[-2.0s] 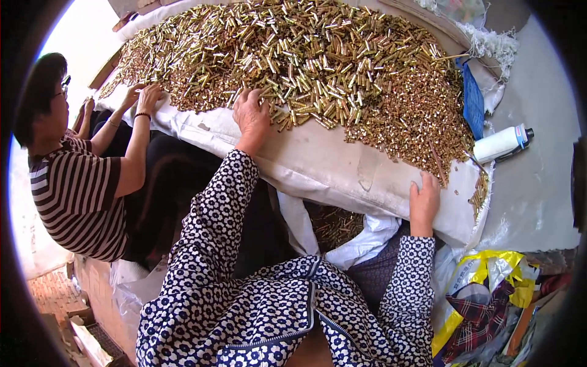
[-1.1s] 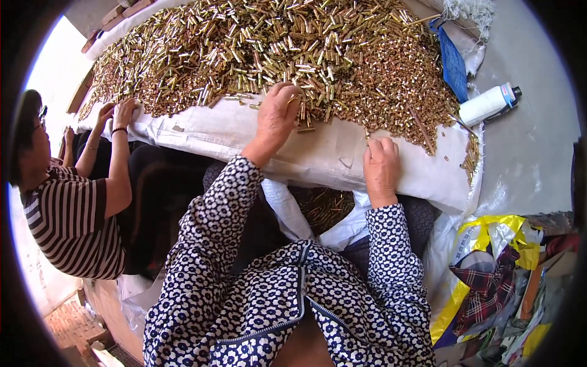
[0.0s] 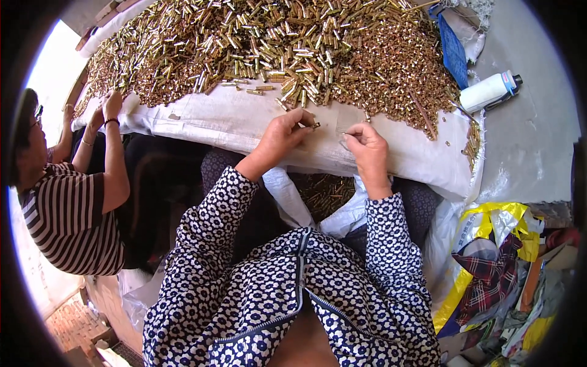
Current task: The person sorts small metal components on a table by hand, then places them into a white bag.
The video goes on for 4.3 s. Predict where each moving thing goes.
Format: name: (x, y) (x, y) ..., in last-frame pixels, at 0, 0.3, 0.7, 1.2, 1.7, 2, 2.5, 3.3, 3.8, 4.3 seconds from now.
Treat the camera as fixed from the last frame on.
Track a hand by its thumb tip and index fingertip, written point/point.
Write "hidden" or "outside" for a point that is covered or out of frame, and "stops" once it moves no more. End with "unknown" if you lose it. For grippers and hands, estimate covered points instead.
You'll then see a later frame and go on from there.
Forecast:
brass-colored metal sleeve: (310, 126) (317, 133) (324, 137) (323, 134) (329, 138) hidden hidden hidden hidden hidden
small metal cone nut: (344, 135) (333, 135) (334, 136) (331, 134) (335, 139) hidden hidden hidden hidden hidden
small metal cone nut: hidden hidden hidden hidden hidden hidden (361, 121) (331, 131) stops
left hand: (309, 131)/(309, 126) (314, 137)/(314, 134) (320, 140)/(321, 136) (318, 134)/(319, 134) (324, 137)/(326, 135) (333, 140)/(333, 135) (316, 127)/(323, 122) (313, 135)/(312, 132) (314, 130)/(315, 129) (316, 127)/(317, 129)
right hand: (345, 137)/(346, 134) (333, 138)/(335, 134) (336, 140)/(338, 135) (334, 140)/(335, 134) (338, 142)/(338, 138) (344, 145)/(343, 139) (365, 123)/(365, 119) (333, 135)/(332, 130) (333, 138)/(331, 133) (335, 139)/(333, 135)

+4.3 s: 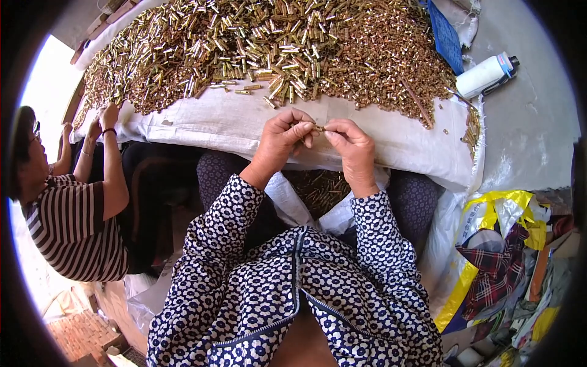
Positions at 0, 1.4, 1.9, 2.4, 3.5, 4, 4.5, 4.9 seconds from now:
left hand: (308, 123)/(310, 124) (313, 124)/(314, 127) (331, 143)/(335, 137) (316, 100)/(311, 96) (306, 119)/(307, 121) (307, 118)/(309, 120) (324, 131)/(324, 128) (334, 137)/(333, 132)
right hand: (329, 134)/(327, 129) (330, 134)/(330, 130) (359, 117)/(361, 106) (357, 112)/(356, 109) (326, 134)/(327, 126) (331, 130)/(332, 124) (335, 140)/(334, 136) (363, 109)/(364, 100)

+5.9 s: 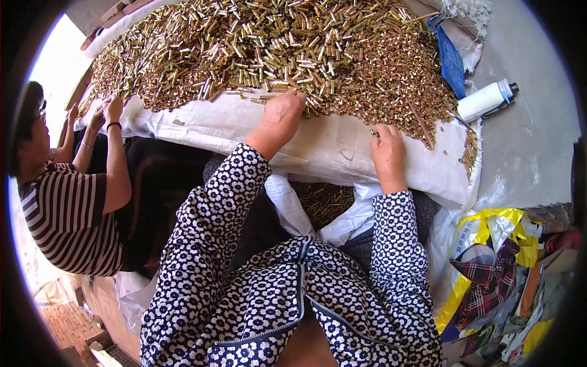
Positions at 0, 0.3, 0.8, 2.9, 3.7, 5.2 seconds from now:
small metal cone nut: (374, 133) (371, 131) (330, 145) hidden hidden hidden
left hand: (295, 105)/(297, 104) (304, 108)/(305, 102) (313, 132)/(314, 133) (311, 128)/(314, 125) (318, 150)/(316, 144) (339, 152)/(339, 149)
right hand: (377, 136)/(377, 128) (376, 140)/(374, 132) (332, 148)/(333, 141) (360, 132)/(361, 130) (331, 149)/(331, 143) (362, 128)/(362, 124)

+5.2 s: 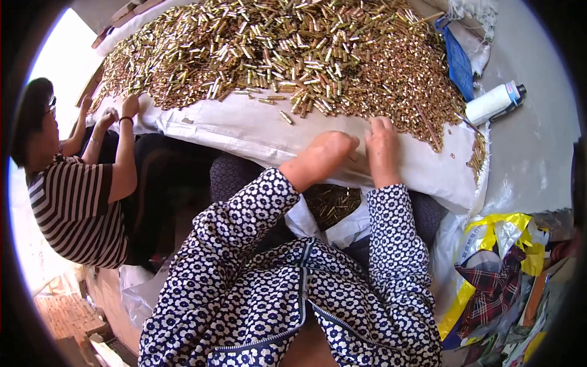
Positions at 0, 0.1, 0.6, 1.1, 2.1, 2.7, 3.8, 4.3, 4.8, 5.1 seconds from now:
brass-colored metal sleeve: (286, 117) (286, 117) (289, 118) (310, 123) (334, 141) hidden hidden hidden hidden hidden
brass-colored metal sleeve: hidden hidden hidden hidden hidden hidden hidden (325, 129) (329, 144) (333, 144)
small metal cone nut: hidden hidden hidden hidden hidden hidden hidden (351, 143) (338, 145) (338, 146)
left hand: (346, 152)/(346, 150) (347, 151)/(347, 147) (285, 117)/(289, 114) (307, 119)/(309, 117) (324, 134)/(326, 136) (346, 148)/(346, 145) (321, 112)/(324, 108) (319, 132)/(321, 128) (328, 147)/(328, 144) (328, 142)/(328, 140)
right hand: (370, 129)/(369, 125) (372, 125)/(371, 123) (376, 129)/(375, 127) (339, 145)/(340, 138) (342, 148)/(343, 143) (378, 125)/(379, 118) (372, 137)/(372, 132) (353, 146)/(352, 141) (341, 148)/(341, 144) (341, 149)/(341, 146)

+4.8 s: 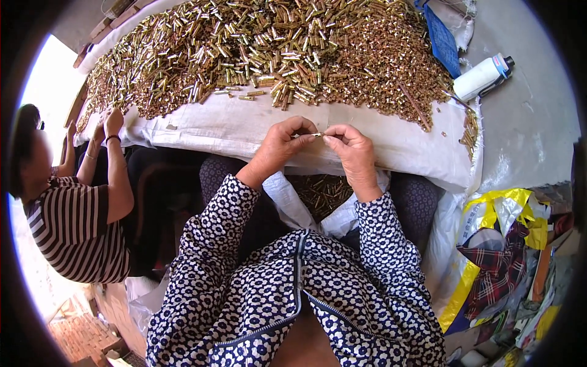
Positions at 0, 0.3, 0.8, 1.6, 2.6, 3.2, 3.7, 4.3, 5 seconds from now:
brass-colored metal sleeve: hidden hidden hidden hidden hidden (314, 125) (318, 132) (325, 134) hidden
left hand: (313, 138)/(313, 134) (312, 133)/(312, 130) (327, 144)/(330, 138) (303, 91)/(308, 85) (322, 108)/(326, 106) (308, 120)/(311, 117) (309, 125)/(313, 125) (319, 129)/(321, 129) (337, 148)/(337, 144)
right hand: (326, 138)/(326, 133) (326, 139)/(326, 135) (350, 129)/(349, 122) (356, 120)/(355, 117) (350, 125)/(347, 118) (328, 134)/(330, 128) (327, 139)/(329, 134) (335, 141)/(335, 137) (354, 114)/(354, 109)

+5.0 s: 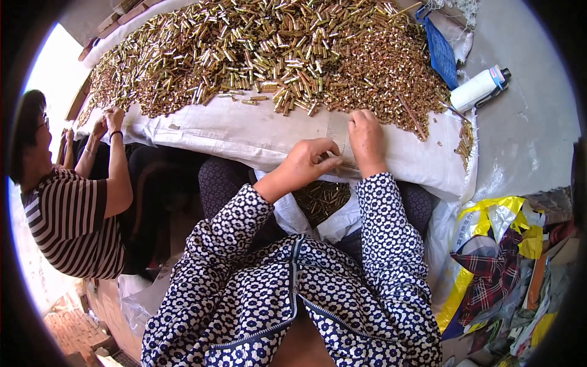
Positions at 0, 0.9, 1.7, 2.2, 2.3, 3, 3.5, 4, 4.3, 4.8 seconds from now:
brass-colored metal sleeve: hidden hidden hidden hidden hidden hidden (301, 122) (312, 141) (315, 142) (319, 139)
left hand: (334, 154)/(334, 151) (306, 138)/(306, 132) (306, 136)/(307, 135) (324, 152)/(329, 145) (327, 152)/(332, 145) (296, 108)/(298, 107) (294, 122)/(294, 119) (308, 145)/(307, 142) (313, 145)/(313, 143) (312, 136)/(314, 137)
right hand: (351, 121)/(352, 117) (330, 137)/(330, 132) (324, 144)/(323, 140) (361, 133)/(360, 126) (374, 126)/(374, 120) (377, 123)/(376, 120) (359, 133)/(359, 132) (325, 146)/(326, 140) stops

